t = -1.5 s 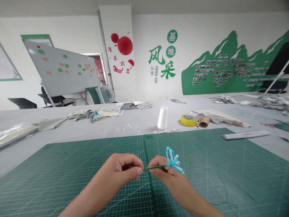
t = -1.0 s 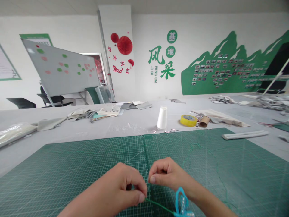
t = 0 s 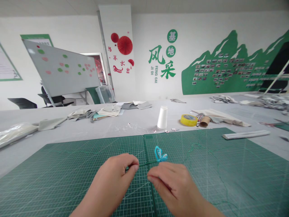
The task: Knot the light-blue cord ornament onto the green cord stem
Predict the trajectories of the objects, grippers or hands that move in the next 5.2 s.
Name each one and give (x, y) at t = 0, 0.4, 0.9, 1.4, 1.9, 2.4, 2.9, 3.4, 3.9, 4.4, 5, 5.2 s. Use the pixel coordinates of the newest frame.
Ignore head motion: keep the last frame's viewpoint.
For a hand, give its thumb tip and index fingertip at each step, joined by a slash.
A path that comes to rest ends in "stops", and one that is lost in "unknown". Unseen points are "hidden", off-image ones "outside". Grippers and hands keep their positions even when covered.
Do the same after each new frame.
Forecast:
light-blue cord flower with green stem: (159, 159) (160, 150) (166, 154) (182, 190) (183, 212) (167, 174) (158, 151) (165, 154) (183, 212) (173, 208) (160, 160) (159, 156)
left hand: (137, 165)/(138, 173) (138, 160)/(137, 168) (143, 164)/(142, 171) (144, 183)/(146, 193) (140, 207)/outside (137, 183)/(141, 193) (137, 161)/(137, 169) (142, 164)/(141, 170) (140, 199)/(143, 213) (138, 193)/(141, 207) (137, 166)/(138, 176) (137, 163)/(137, 172)
right hand: (150, 175)/(147, 183) (151, 174)/(146, 183) (149, 168)/(149, 175) (149, 180)/(151, 185) (148, 186)/(152, 191) (152, 175)/(151, 186) (153, 176)/(152, 187) (150, 168)/(148, 178) (146, 182)/(148, 189) (149, 177)/(151, 189) (154, 178)/(148, 186) (154, 180)/(150, 190)

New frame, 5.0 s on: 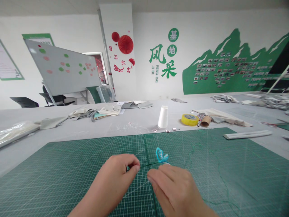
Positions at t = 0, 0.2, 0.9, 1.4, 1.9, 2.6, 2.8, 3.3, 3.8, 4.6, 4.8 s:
light-blue cord flower with green stem: (161, 160) (159, 156) (173, 163) (185, 213) (178, 212) (161, 151) (161, 147) (176, 166) (185, 213) (161, 161) (161, 159)
left hand: (137, 165)/(138, 175) (137, 162)/(137, 171) (144, 170)/(143, 178) (140, 205)/outside (143, 196)/(141, 210) (138, 161)/(139, 169) (138, 159)/(139, 167) (144, 171)/(144, 181) (139, 205)/outside (138, 173)/(139, 184) (137, 164)/(138, 175)
right hand: (155, 177)/(149, 185) (155, 179)/(150, 189) (148, 171)/(148, 180) (147, 184)/(150, 190) (151, 177)/(153, 187) (153, 177)/(149, 186) (153, 176)/(148, 184) (151, 169)/(149, 181) (148, 183)/(149, 188) (151, 178)/(149, 187) (152, 179)/(149, 188)

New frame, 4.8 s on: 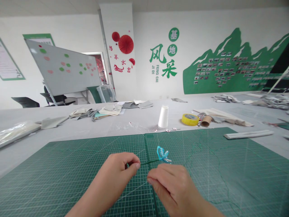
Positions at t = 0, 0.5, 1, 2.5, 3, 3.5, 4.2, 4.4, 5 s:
light-blue cord flower with green stem: (161, 158) (164, 153) (186, 200) (160, 156) (167, 153) (186, 196) (181, 208) (179, 207) (163, 161)
left hand: (138, 164)/(138, 174) (141, 163)/(140, 171) (145, 191)/(146, 202) (139, 162)/(138, 173) (144, 164)/(142, 172) (147, 189)/(149, 198) (144, 195)/(145, 208) (143, 191)/(143, 204) (141, 174)/(138, 187)
right hand: (153, 178)/(149, 187) (150, 173)/(149, 185) (147, 178)/(149, 185) (152, 178)/(150, 189) (150, 172)/(148, 184) (148, 179)/(150, 184) (151, 177)/(155, 183) (152, 176)/(156, 184) (154, 176)/(154, 187)

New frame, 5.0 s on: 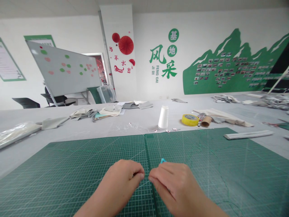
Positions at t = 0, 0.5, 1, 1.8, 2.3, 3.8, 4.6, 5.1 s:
light-blue cord flower with green stem: (163, 161) (161, 152) (166, 153) (157, 214) (173, 202) (163, 147) (168, 153) (187, 214)
left hand: (140, 174)/(138, 187) (140, 162)/(138, 172) (144, 163)/(142, 171) (142, 206)/outside (140, 191)/(135, 205) (142, 161)/(139, 167) (142, 164)/(140, 169) (144, 197)/(146, 207)
right hand: (153, 175)/(154, 187) (153, 178)/(154, 192) (150, 173)/(152, 184) (148, 190)/(152, 196) (150, 175)/(152, 184) (153, 172)/(150, 182) (148, 170)/(151, 181) (150, 188)/(153, 194)

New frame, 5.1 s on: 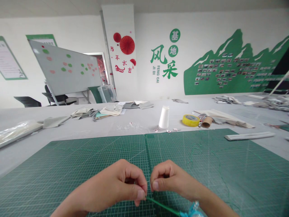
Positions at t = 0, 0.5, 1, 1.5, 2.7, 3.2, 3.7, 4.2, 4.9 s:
light-blue cord flower with green stem: (188, 213) (180, 211) (168, 174) (161, 150) (184, 207) (175, 209) (168, 173) (162, 149) (184, 185)
left hand: (145, 196)/(148, 205) (140, 196)/(142, 208) (137, 171)/(135, 183) (138, 159)/(136, 168) (143, 195)/(142, 205) (137, 194)/(137, 206) (137, 173)/(136, 184) (140, 159)/(138, 168) (148, 181)/(147, 187)
right hand: (151, 187)/(154, 193) (150, 179)/(153, 189) (155, 173)/(154, 186) (155, 174)/(148, 180) (147, 178)/(147, 184) (149, 177)/(150, 187) (152, 175)/(149, 183) (153, 173)/(148, 180) (149, 174)/(149, 183)

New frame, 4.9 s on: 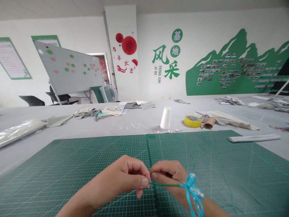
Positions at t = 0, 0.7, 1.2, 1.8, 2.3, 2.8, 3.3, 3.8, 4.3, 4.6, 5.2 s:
light-blue cord flower with green stem: (187, 186) (178, 208) (165, 160) (166, 149) (186, 206) (175, 210) (165, 163) (162, 155) (167, 151) (178, 173) (183, 207)
left hand: (150, 181)/(149, 188) (141, 194)/(140, 206) (141, 167)/(139, 178) (145, 159)/(143, 165) (145, 194)/(145, 200) (138, 195)/(140, 206) (138, 171)/(136, 182) (140, 163)/(138, 170) (144, 161)/(140, 168) (146, 174)/(143, 183) (143, 200)/(143, 210)
right hand: (151, 174)/(151, 184) (152, 178)/(152, 188) (156, 176)/(151, 185) (155, 170)/(150, 178) (150, 177)/(149, 185) (150, 179)/(150, 190) (154, 179)/(150, 189) (156, 175)/(154, 187) (152, 169)/(147, 176) (149, 172)/(149, 179) (150, 183)/(155, 187)

